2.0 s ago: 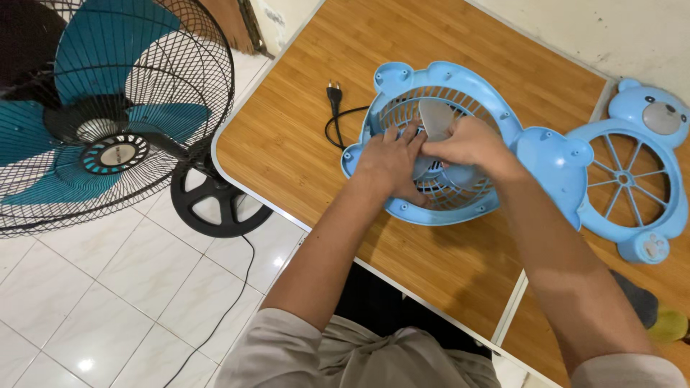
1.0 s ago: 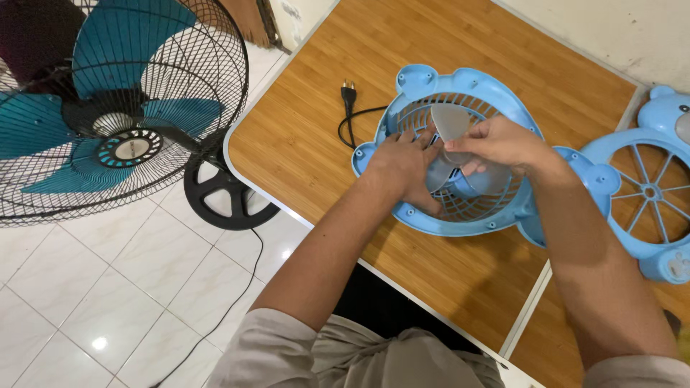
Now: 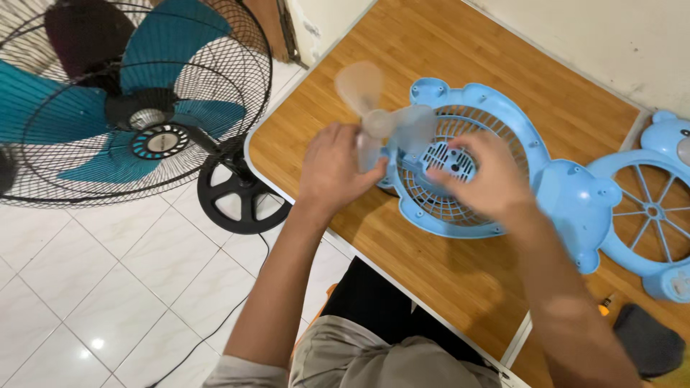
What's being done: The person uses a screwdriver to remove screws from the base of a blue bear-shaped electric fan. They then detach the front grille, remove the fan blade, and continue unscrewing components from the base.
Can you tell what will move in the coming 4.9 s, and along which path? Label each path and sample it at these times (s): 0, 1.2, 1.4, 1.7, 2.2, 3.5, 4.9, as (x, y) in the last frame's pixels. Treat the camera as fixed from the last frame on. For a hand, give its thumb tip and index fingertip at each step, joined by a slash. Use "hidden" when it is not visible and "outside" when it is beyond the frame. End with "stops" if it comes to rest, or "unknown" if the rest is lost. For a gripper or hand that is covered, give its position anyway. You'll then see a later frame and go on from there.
translucent three-blade fan propeller: (377, 123) (325, 147) stops
blue bear fan rear housing with motor: (464, 162) (472, 116) (471, 116) (471, 116) (471, 116) (472, 109) (442, 68)
blue bear-shaped front grille: (653, 211) (653, 211) (653, 211) (653, 211) (653, 211) (656, 200) (570, 153)
left hand: (385, 160)/(360, 130) (345, 169)/(312, 162) (348, 172)/(309, 157) (349, 181)/(307, 160) (347, 200)/(319, 162) (505, 164)/(528, 140) (496, 133)/(510, 104)
right hand: (431, 176)/(453, 148) (481, 183)/(472, 164) (464, 195)/(452, 175) (367, 190)/(361, 175) (356, 195)/(347, 175) (618, 257)/(643, 236) (604, 216)/(592, 206)

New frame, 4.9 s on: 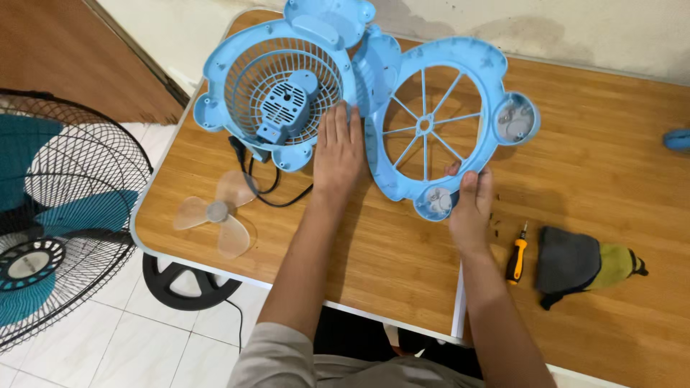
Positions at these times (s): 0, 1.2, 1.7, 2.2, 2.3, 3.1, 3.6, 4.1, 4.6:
blue bear-shaped front grille: (425, 125) (384, 177) (393, 182) (403, 179) (404, 175) (402, 156) stops
black and orange screwdriver: (517, 258) (517, 258) (517, 258) (594, 214) (597, 180) (496, 178) (471, 182) (473, 170) (457, 180)
left hand: (354, 133)/(350, 104) (368, 240)/(356, 231) (424, 244)/(414, 214) (455, 228)/(437, 204) (459, 226)/(436, 207) (451, 222)/(433, 201) (450, 222)/(426, 207) stops
right hand: (472, 172)/(463, 165) (478, 238)/(480, 230) (495, 274)/(528, 251) (619, 221)/(630, 214) (622, 188)/(631, 180) (480, 174)/(478, 176) (451, 190)/(473, 166) (454, 180)/(468, 163) (444, 194)/(449, 169)

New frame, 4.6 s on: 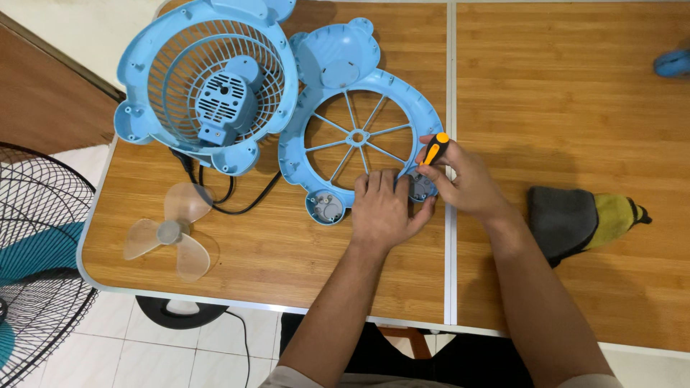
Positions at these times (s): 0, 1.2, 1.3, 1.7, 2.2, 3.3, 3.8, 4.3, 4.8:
left hand: (430, 199)/(403, 185) (429, 196)/(403, 181) (428, 197)/(401, 183) (429, 197)/(403, 180) (428, 197)/(408, 173) (424, 196)/(403, 177) (426, 197)/(405, 179) (425, 197)/(409, 172) (428, 197)/(411, 171)
right hand: (422, 169)/(423, 142) (418, 167)/(429, 135) (417, 166)/(428, 135) (420, 169)/(422, 134) (415, 165)/(422, 124) (415, 158)/(417, 123) (406, 167)/(433, 160) (421, 132)/(433, 156) (418, 141)/(431, 129)

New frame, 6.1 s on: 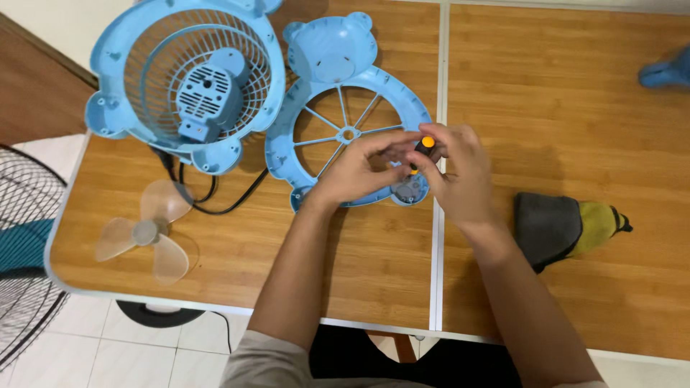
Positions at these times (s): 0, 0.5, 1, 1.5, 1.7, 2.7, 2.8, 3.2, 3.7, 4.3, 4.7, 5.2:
black and orange screwdriver: (422, 151) (418, 152) (422, 144) (420, 156) (426, 149) (409, 170) (412, 170) (418, 158) (425, 151) (421, 155) (427, 149) (418, 154)
left hand: (409, 173)/(422, 136) (410, 170)/(423, 136) (415, 164)/(417, 150) (418, 176)/(420, 154) (414, 175)/(415, 163) (403, 202)/(415, 161) (405, 199)/(415, 167) (409, 208)/(419, 151) (408, 211)/(419, 162) stops
right hand: (410, 153)/(420, 127) (412, 156)/(411, 141) (406, 154)/(418, 127) (413, 162)/(414, 140) (414, 157)/(422, 136) (388, 177)/(400, 171) (383, 175)/(406, 175) (402, 150)/(406, 136) (413, 155)/(423, 118) (415, 153)/(419, 149) (400, 140)/(404, 124) (404, 160)/(413, 149)

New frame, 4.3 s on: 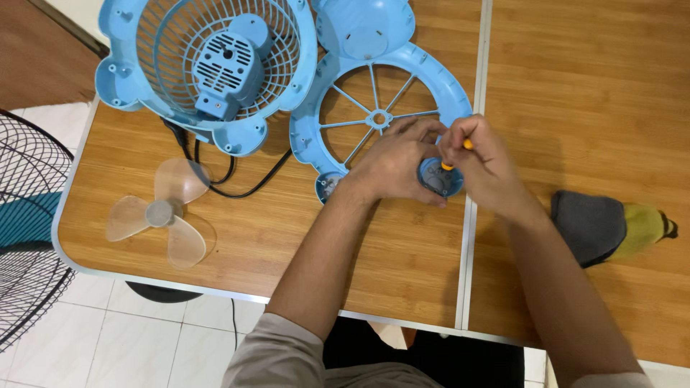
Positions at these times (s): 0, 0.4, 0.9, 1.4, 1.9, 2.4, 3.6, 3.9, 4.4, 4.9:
black and orange screwdriver: (457, 154) (465, 149) (454, 153) (467, 161) (476, 136) (465, 149) (459, 148) (467, 150) (462, 146) (456, 157)
left hand: (439, 210)/(447, 165) (439, 213)/(450, 163) (436, 210)/(446, 163) (450, 191)/(454, 159) (455, 162)/(452, 145) (452, 164)/(455, 143) (432, 207)/(445, 155) (432, 209)/(444, 150) (433, 210)/(446, 152) (432, 213)/(446, 158)
right hand: (450, 152)/(456, 148) (437, 138)/(442, 121) (439, 159)/(450, 148) (441, 167)/(455, 159) (446, 142)/(469, 121) (459, 164)/(453, 129) (456, 145)/(458, 133) (459, 143)/(448, 125) (449, 158)/(450, 123) (448, 172)/(451, 144)

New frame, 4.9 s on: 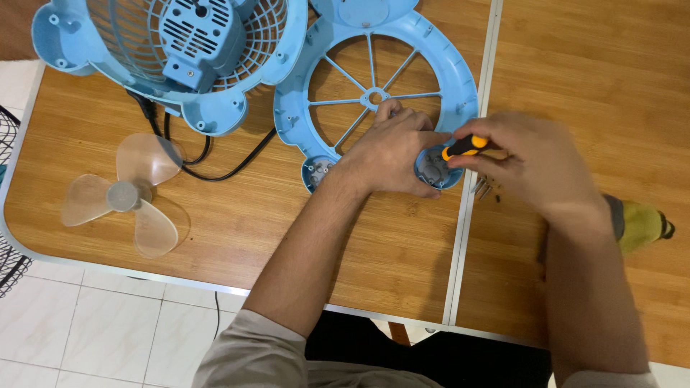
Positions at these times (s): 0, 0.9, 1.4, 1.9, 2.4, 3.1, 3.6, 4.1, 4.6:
black and orange screwdriver: (464, 147) (460, 152) (468, 136) (463, 137) (471, 145) (459, 138) (472, 137) (475, 135) (480, 134)
left hand: (431, 204)/(449, 146) (433, 200)/(445, 151) (445, 167)/(451, 144) (454, 162)/(455, 142) (429, 119)/(453, 97) (424, 129)/(438, 121) (453, 151)/(471, 91) (456, 150)/(467, 107) (457, 160)/(466, 99)
right hand: (455, 163)/(460, 133) (441, 148)/(460, 137) (447, 151)/(464, 94) (453, 150)/(461, 120) (446, 147)/(475, 125) (444, 143)/(461, 122) (459, 151)/(461, 126) (460, 147)/(462, 107) (467, 135)/(473, 114)

